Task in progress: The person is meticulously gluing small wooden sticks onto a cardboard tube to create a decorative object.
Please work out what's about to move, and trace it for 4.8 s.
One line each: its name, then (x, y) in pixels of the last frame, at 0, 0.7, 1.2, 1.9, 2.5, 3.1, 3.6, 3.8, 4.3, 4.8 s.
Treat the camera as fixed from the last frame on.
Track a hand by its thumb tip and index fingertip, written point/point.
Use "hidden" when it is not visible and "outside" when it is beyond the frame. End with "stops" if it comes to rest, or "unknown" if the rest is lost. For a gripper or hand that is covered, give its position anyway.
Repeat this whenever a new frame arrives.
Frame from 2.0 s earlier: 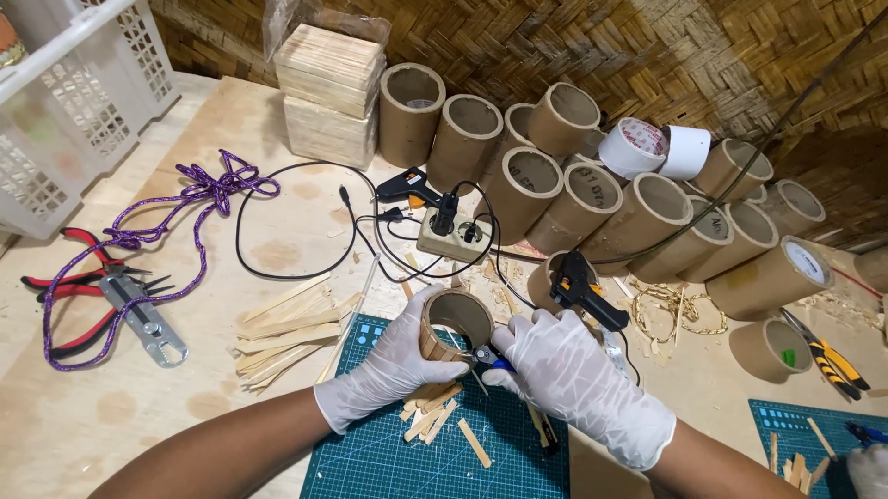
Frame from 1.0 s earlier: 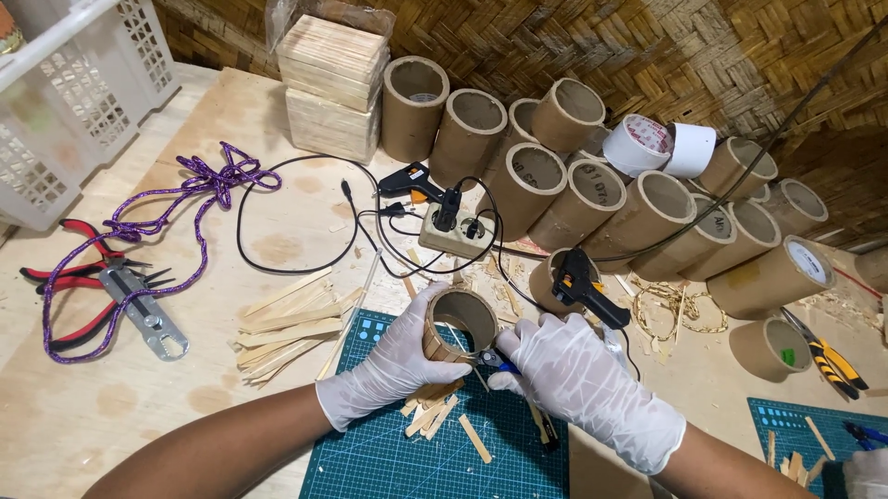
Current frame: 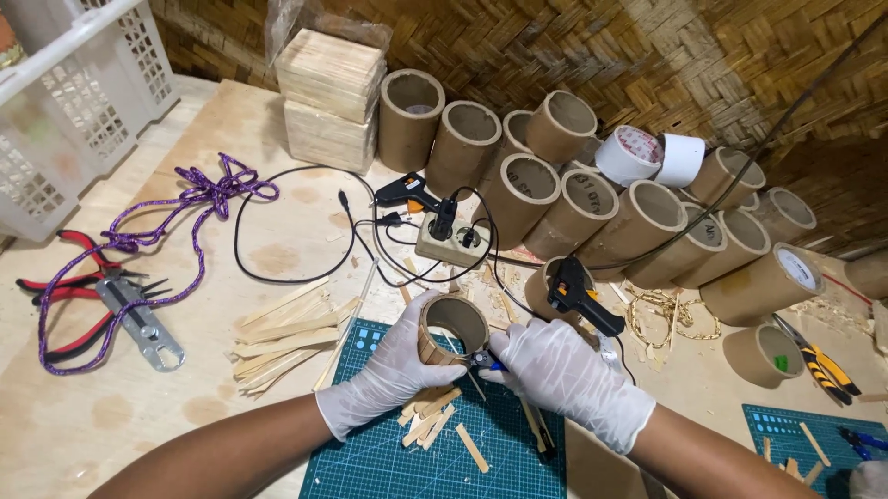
right hand: (485, 374)/(507, 351) (493, 375)/(504, 347) (494, 375)/(507, 347) (481, 378)/(506, 344) (476, 375)/(507, 347) (480, 371)/(502, 349) (498, 371)/(499, 338) (501, 369)/(497, 334) (497, 372)/(500, 341) (485, 371)/(504, 340)

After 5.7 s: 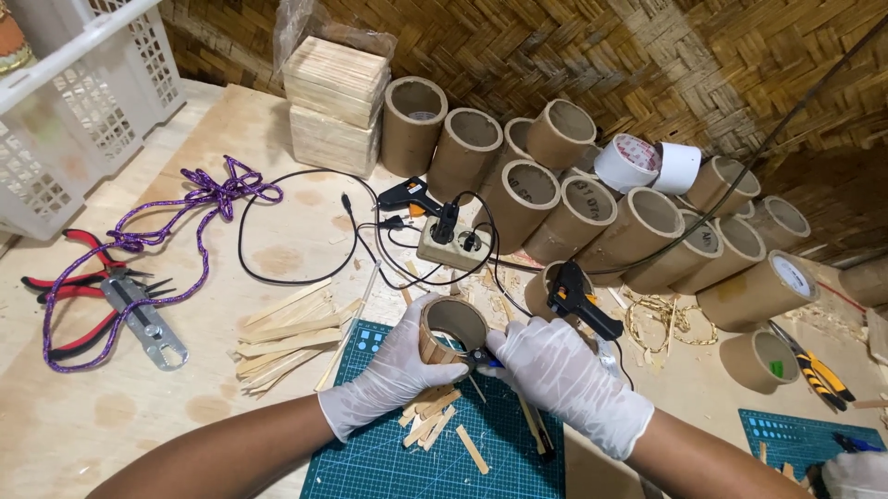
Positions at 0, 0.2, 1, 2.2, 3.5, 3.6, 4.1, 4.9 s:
right hand: (495, 365)/(503, 348) (483, 373)/(504, 344) (472, 388)/(502, 350) (478, 373)/(504, 349) (484, 379)/(504, 350) (487, 379)/(504, 351) (482, 379)/(504, 356) (494, 382)/(491, 327)

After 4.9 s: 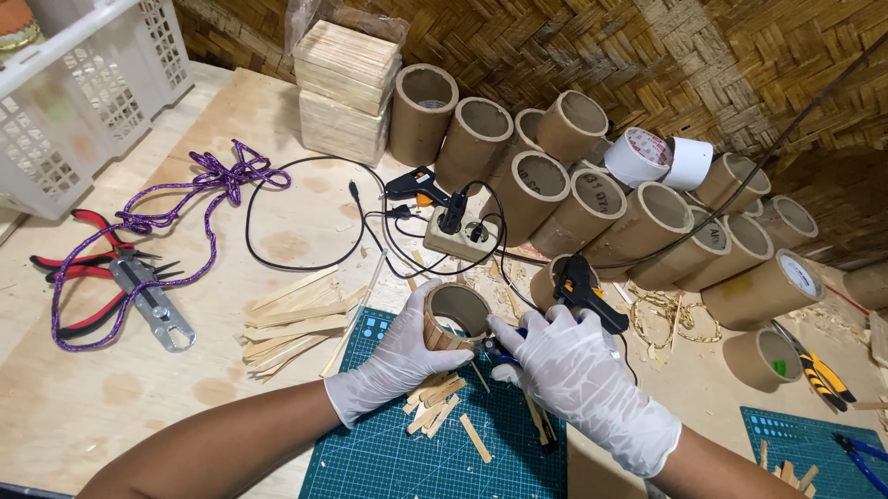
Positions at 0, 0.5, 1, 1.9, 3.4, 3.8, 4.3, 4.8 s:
right hand: (499, 371)/(497, 316) (495, 375)/(512, 326) (492, 374)/(518, 338) (487, 371)/(515, 342) (490, 370)/(519, 348) (493, 369)/(515, 339) stops

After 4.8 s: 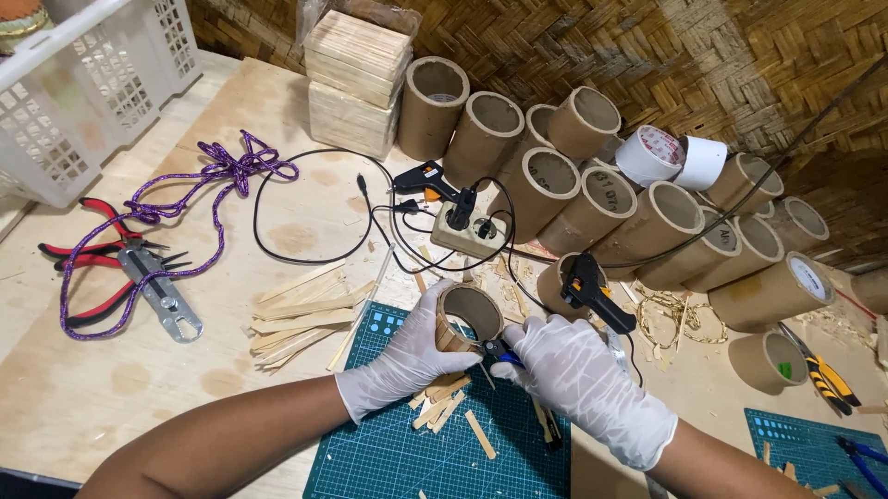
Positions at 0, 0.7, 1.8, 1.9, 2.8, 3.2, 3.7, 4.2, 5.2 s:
right hand: (492, 371)/(520, 341) (494, 362)/(517, 334) (489, 368)/(514, 337) (495, 367)/(515, 338) (497, 359)/(512, 323) (498, 357)/(507, 322) (502, 358)/(506, 321) (496, 357)/(524, 338) (500, 361)/(520, 327)

